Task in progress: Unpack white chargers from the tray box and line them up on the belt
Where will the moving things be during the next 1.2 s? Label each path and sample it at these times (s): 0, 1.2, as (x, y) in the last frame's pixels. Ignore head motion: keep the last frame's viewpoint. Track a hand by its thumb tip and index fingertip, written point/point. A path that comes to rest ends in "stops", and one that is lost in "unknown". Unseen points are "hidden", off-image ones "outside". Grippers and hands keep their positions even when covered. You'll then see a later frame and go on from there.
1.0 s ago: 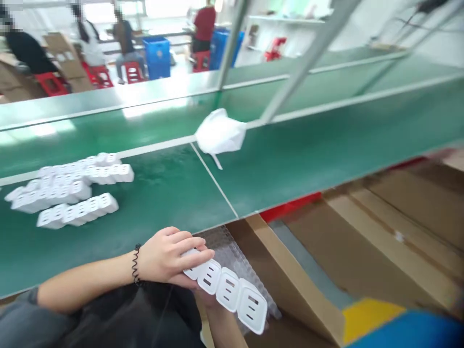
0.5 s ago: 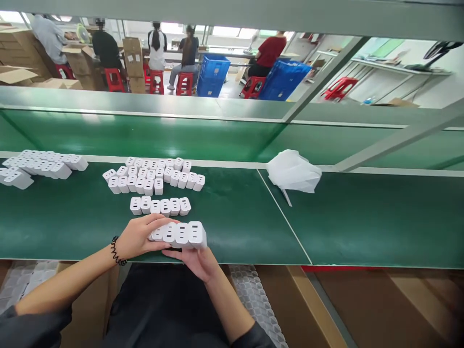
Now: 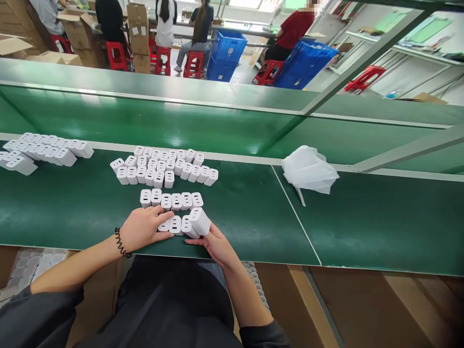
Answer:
left hand: (171, 230)/(171, 215) (197, 236)/(194, 218)
right hand: (197, 222)/(192, 212) (207, 224)/(200, 217)

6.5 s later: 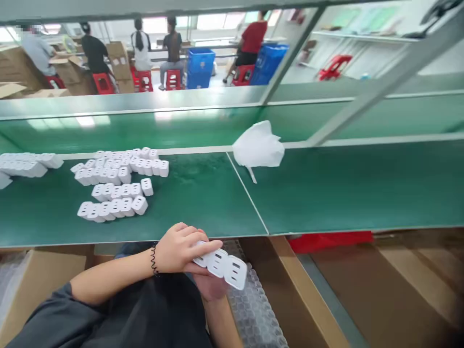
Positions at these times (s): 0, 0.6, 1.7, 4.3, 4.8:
row of white chargers: (220, 264) (141, 227) (134, 209) hidden hidden
left hand: (216, 276)/(222, 245) (135, 235)/(135, 216) (122, 210)/(118, 195) unknown

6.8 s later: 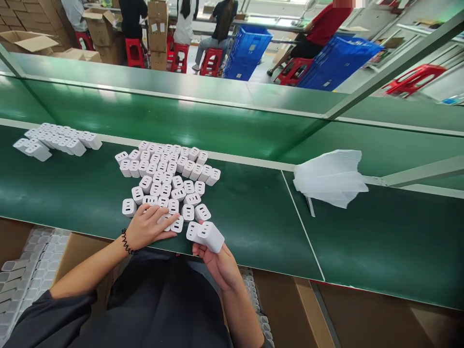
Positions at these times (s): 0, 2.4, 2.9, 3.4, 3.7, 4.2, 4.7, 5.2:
row of white chargers: (192, 230) (167, 218) (167, 218) (167, 218) (167, 218) (164, 216) (163, 219) (159, 217)
white charger: (128, 207) (128, 207) (128, 207) (128, 207) (128, 207) (131, 208) (128, 216) (125, 213)
right hand: (209, 235)/(200, 222) (249, 174)/(250, 170) (225, 160)/(225, 154) (196, 157)/(195, 143) (168, 209)/(160, 193) (146, 223)/(141, 211) (145, 221)/(143, 217) (156, 224)/(155, 212)

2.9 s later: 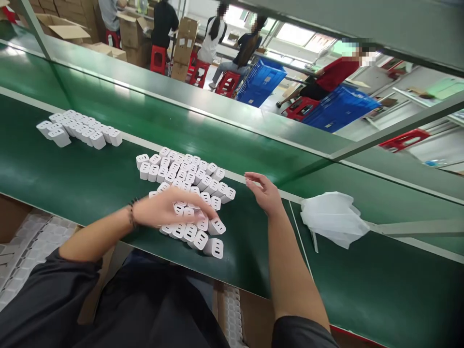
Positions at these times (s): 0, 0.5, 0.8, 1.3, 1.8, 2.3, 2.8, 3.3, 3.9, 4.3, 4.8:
row of white chargers: (190, 234) (190, 234) (190, 234) (180, 225) (178, 228) (175, 225) (176, 229) (176, 236) (178, 236) (187, 235) (181, 236)
white charger: (145, 210) (145, 210) (145, 210) (146, 211) (144, 219) (144, 215) hidden hidden hidden hidden hidden
left hand: (210, 222)/(216, 221) (155, 147)/(156, 144) (146, 159)/(146, 148) (146, 219)/(145, 202) (143, 226)/(152, 207) (149, 229)/(152, 202) (169, 241)/(173, 211) (163, 240)/(169, 223) (165, 241)/(171, 223) (177, 252)/(181, 224) (173, 241)/(176, 222)
right hand: (246, 180)/(245, 174) (218, 172)/(219, 158) (193, 221)/(187, 204) (163, 230)/(159, 216) (161, 227)/(159, 223) (172, 232)/(172, 220) (181, 238)/(183, 224) (168, 243)/(176, 225) (180, 244)/(184, 222) (196, 243)/(205, 227) (180, 242)/(189, 240)

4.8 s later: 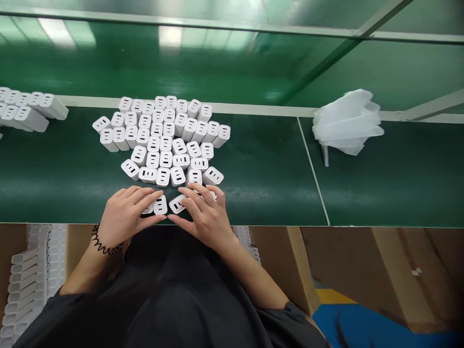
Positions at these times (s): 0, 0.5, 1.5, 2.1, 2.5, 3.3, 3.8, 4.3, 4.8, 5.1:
row of white chargers: (173, 204) (173, 203) (188, 203) (189, 206) (180, 206) (167, 205) (165, 206) (169, 206) stops
left hand: (165, 213)/(161, 192) (163, 213)/(163, 192) (183, 219)/(181, 191) (192, 214)/(194, 194) (159, 219)/(163, 192) (151, 217)/(145, 185) stops
right hand: (171, 212)/(181, 207) (173, 202)/(184, 207) (210, 218)/(211, 192) (200, 214)/(200, 196) (204, 219)/(205, 195) (191, 215)/(192, 200) (186, 218)/(184, 210) (196, 218)/(199, 206) (192, 214)/(197, 202) (191, 214)/(197, 203)

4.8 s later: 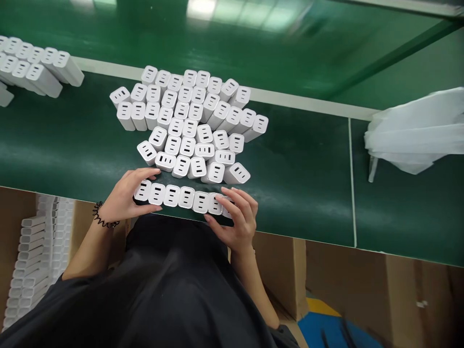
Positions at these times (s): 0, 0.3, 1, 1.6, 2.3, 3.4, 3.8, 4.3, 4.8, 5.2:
row of white chargers: (185, 198) (185, 198) (172, 196) (169, 196) (163, 196) stops
white charger: (143, 190) (143, 190) (143, 192) (141, 192) (140, 192) (137, 199) (134, 198) (133, 197) (138, 193) hidden
white charger: (186, 198) (186, 198) (186, 198) (185, 202) (186, 210) (185, 213) stops
white charger: (215, 203) (215, 205) (224, 244) (189, 235) (194, 229) stops
left hand: (161, 208)/(161, 171) (161, 207)/(160, 171) (162, 209)/(160, 172) (161, 211)/(158, 172) (150, 208)/(146, 175) (147, 209)/(138, 184) (142, 206)/(137, 182) (150, 208)/(146, 180) (163, 213)/(165, 185) (168, 210)/(172, 191)
right hand: (206, 210)/(215, 198) (205, 210)/(215, 200) (217, 247)/(224, 234) (179, 230)/(183, 205) (185, 219)/(184, 211) (183, 220)/(183, 214) (182, 220)/(183, 215) (182, 222)/(184, 209) (183, 221)/(182, 205) (183, 221)/(184, 202)

